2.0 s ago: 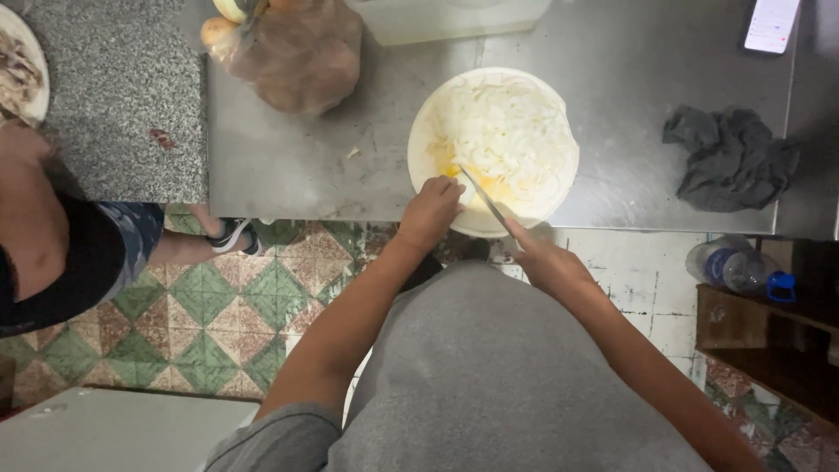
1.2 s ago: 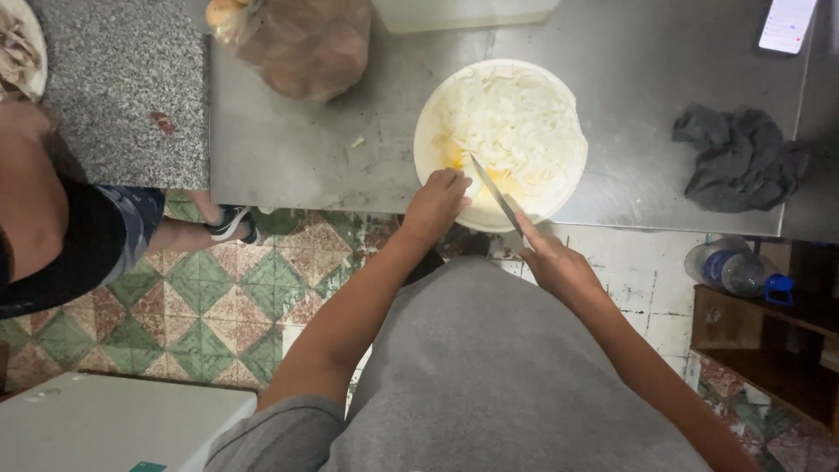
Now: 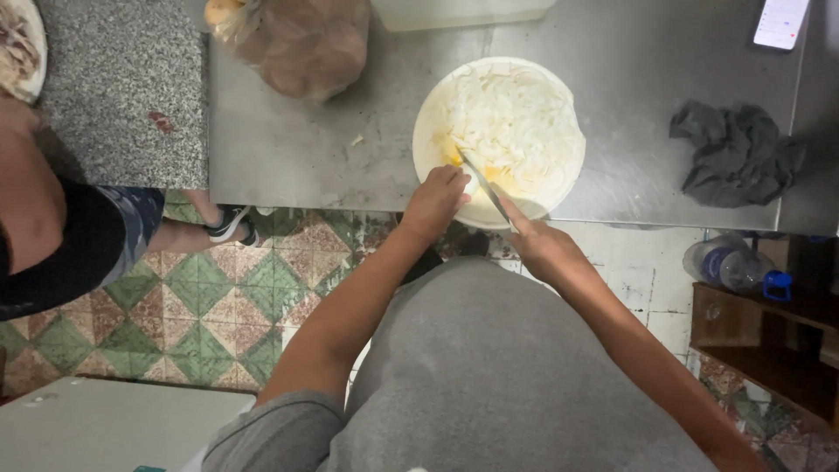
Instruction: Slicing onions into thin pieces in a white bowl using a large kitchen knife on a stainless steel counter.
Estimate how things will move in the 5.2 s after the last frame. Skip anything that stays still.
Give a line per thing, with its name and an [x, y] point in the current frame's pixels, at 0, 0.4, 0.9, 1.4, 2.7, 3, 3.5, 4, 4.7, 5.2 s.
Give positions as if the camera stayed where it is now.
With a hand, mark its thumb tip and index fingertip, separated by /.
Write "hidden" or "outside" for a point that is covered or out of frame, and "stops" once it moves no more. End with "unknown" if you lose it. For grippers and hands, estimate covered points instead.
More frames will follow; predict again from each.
large kitchen knife: [490, 191] [506, 213] [488, 191] [496, 198] [488, 193] [498, 215] [484, 196] [495, 208] [498, 218] [487, 201]
right hand: [509, 240]/[496, 194] [531, 265]/[521, 221] [507, 238]/[498, 198] [517, 255]/[512, 210] [508, 240]/[500, 201] [519, 267]/[509, 223] [506, 248]/[500, 206] [519, 267]/[513, 220] [518, 268]/[511, 225] [507, 255]/[497, 209]

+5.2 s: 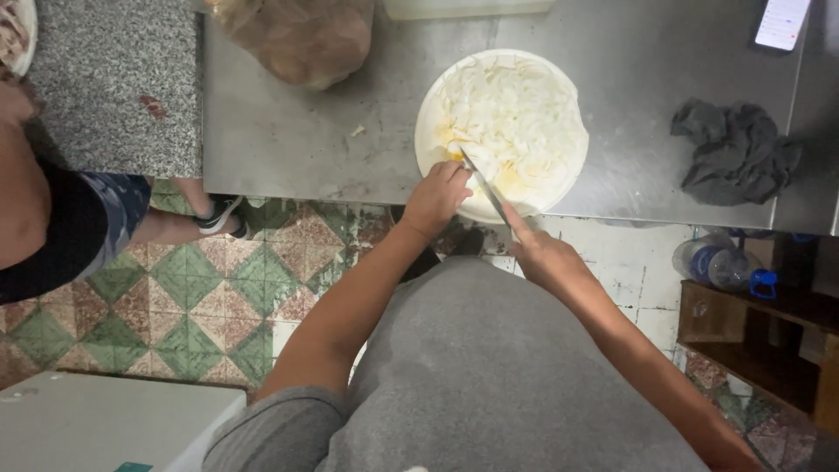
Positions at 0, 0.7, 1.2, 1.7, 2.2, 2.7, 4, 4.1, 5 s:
right hand: [512, 249]/[502, 202] [521, 264]/[515, 218] [515, 257]/[509, 210] [508, 249]/[501, 207] [503, 243]/[498, 194] [511, 255]/[507, 207] [511, 255]/[507, 210] [510, 255]/[505, 211] [505, 248]/[502, 204]

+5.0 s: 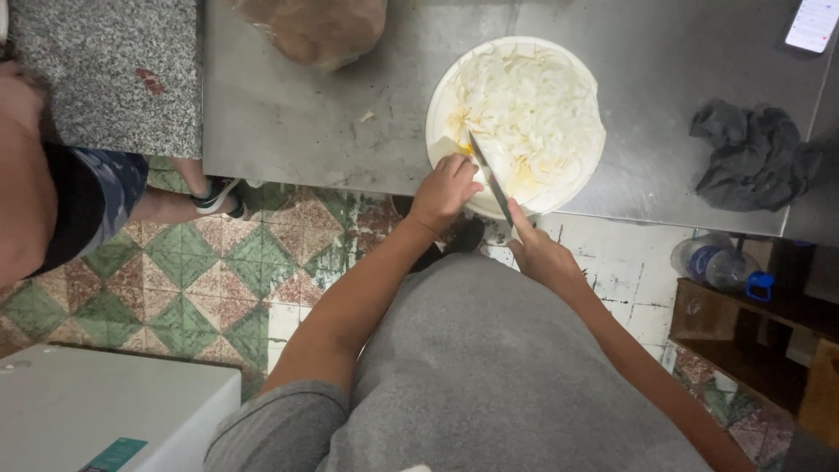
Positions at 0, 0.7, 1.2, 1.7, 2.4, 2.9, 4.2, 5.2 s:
large kitchen knife: [496, 186] [494, 186] [492, 186] [494, 195] [497, 188] [488, 191] [510, 190] [523, 197]
left hand: [483, 187]/[473, 171] [481, 188]/[470, 171] [482, 187]/[471, 171] [483, 188]/[472, 171] [480, 183]/[472, 168] [481, 184]/[472, 169] [454, 149]/[459, 126] [471, 179]/[476, 155]
right hand: [512, 247]/[512, 202] [514, 239]/[504, 197] [517, 244]/[498, 214] [510, 250]/[502, 205] [515, 249]/[513, 200] [503, 240]/[496, 199] [530, 249]/[524, 200] [543, 267]/[543, 215]

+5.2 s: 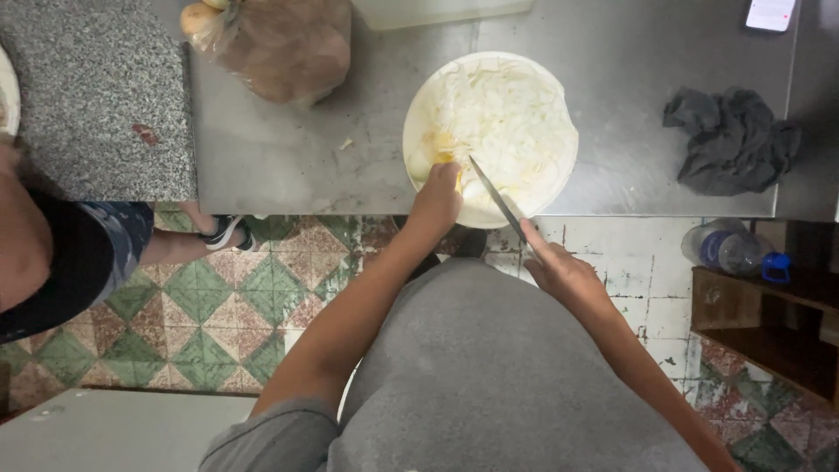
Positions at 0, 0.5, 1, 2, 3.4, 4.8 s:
large kitchen knife: [502, 205] [488, 216] [513, 227] [552, 209] [507, 208] [509, 200]
left hand: [454, 192]/[456, 169] [469, 203]/[459, 190] [462, 195]/[459, 189] [482, 132]/[495, 121] [474, 132]/[474, 132] [498, 113]/[503, 101]
right hand: [529, 271]/[523, 220] [501, 264]/[509, 247] [548, 268]/[533, 230] [570, 261]/[570, 222] [501, 268]/[520, 229] [500, 252]/[518, 219]

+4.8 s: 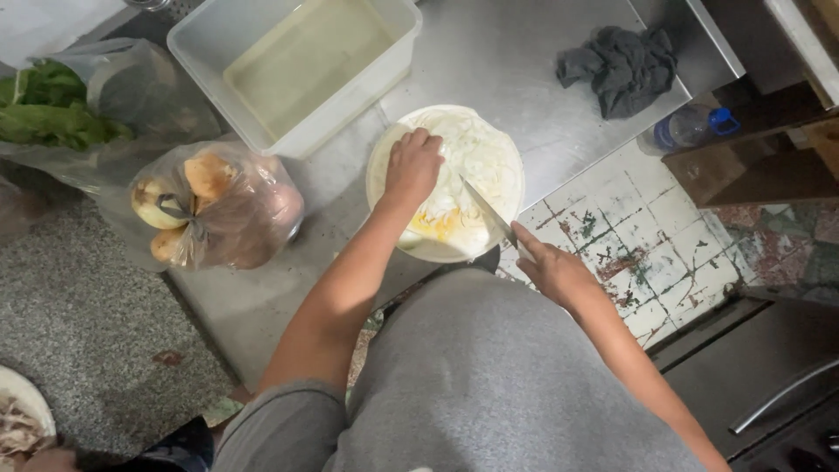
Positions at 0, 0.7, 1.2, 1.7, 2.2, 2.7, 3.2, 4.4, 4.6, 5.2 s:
large kitchen knife: [498, 220] [508, 222] [507, 234] [520, 207] [531, 213] [495, 216] [499, 234] [468, 223] [489, 231] [477, 231]
pale green onion piece: [409, 239] [409, 239] [409, 239] [413, 238] [417, 237] [421, 237] [432, 250] [446, 230] stops
left hand: [441, 159]/[438, 147] [455, 160]/[455, 154] [434, 159]/[439, 152] [434, 167]/[445, 154] [393, 212]/[391, 209] [420, 239]/[404, 221] [436, 255]/[413, 247] [451, 235]/[439, 228] stops
right hand: [520, 265]/[515, 229] [531, 269]/[524, 233] [538, 274]/[525, 239] [555, 246]/[539, 211] [579, 235]/[550, 213] [537, 232]/[509, 209] [548, 249]/[512, 225] [512, 246]/[485, 223] [539, 257]/[503, 232] [526, 258]/[489, 234]

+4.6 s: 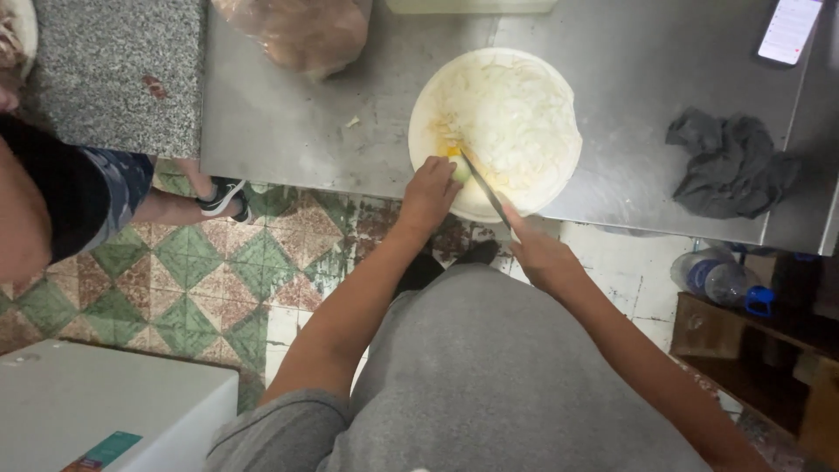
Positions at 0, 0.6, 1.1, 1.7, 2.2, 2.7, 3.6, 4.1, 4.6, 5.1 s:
large kitchen knife: [490, 194] [481, 184] [472, 172] [475, 176] [485, 204] [465, 178] [475, 193] [470, 180] [477, 199] [462, 175]
right hand: [511, 248]/[501, 205] [500, 239]/[488, 196] [490, 229]/[484, 183] [492, 232]/[491, 190] [508, 265]/[506, 225] [480, 230]/[475, 187] [493, 250]/[489, 207] [478, 235]/[484, 201] [495, 257]/[494, 215] [481, 233]/[472, 187]

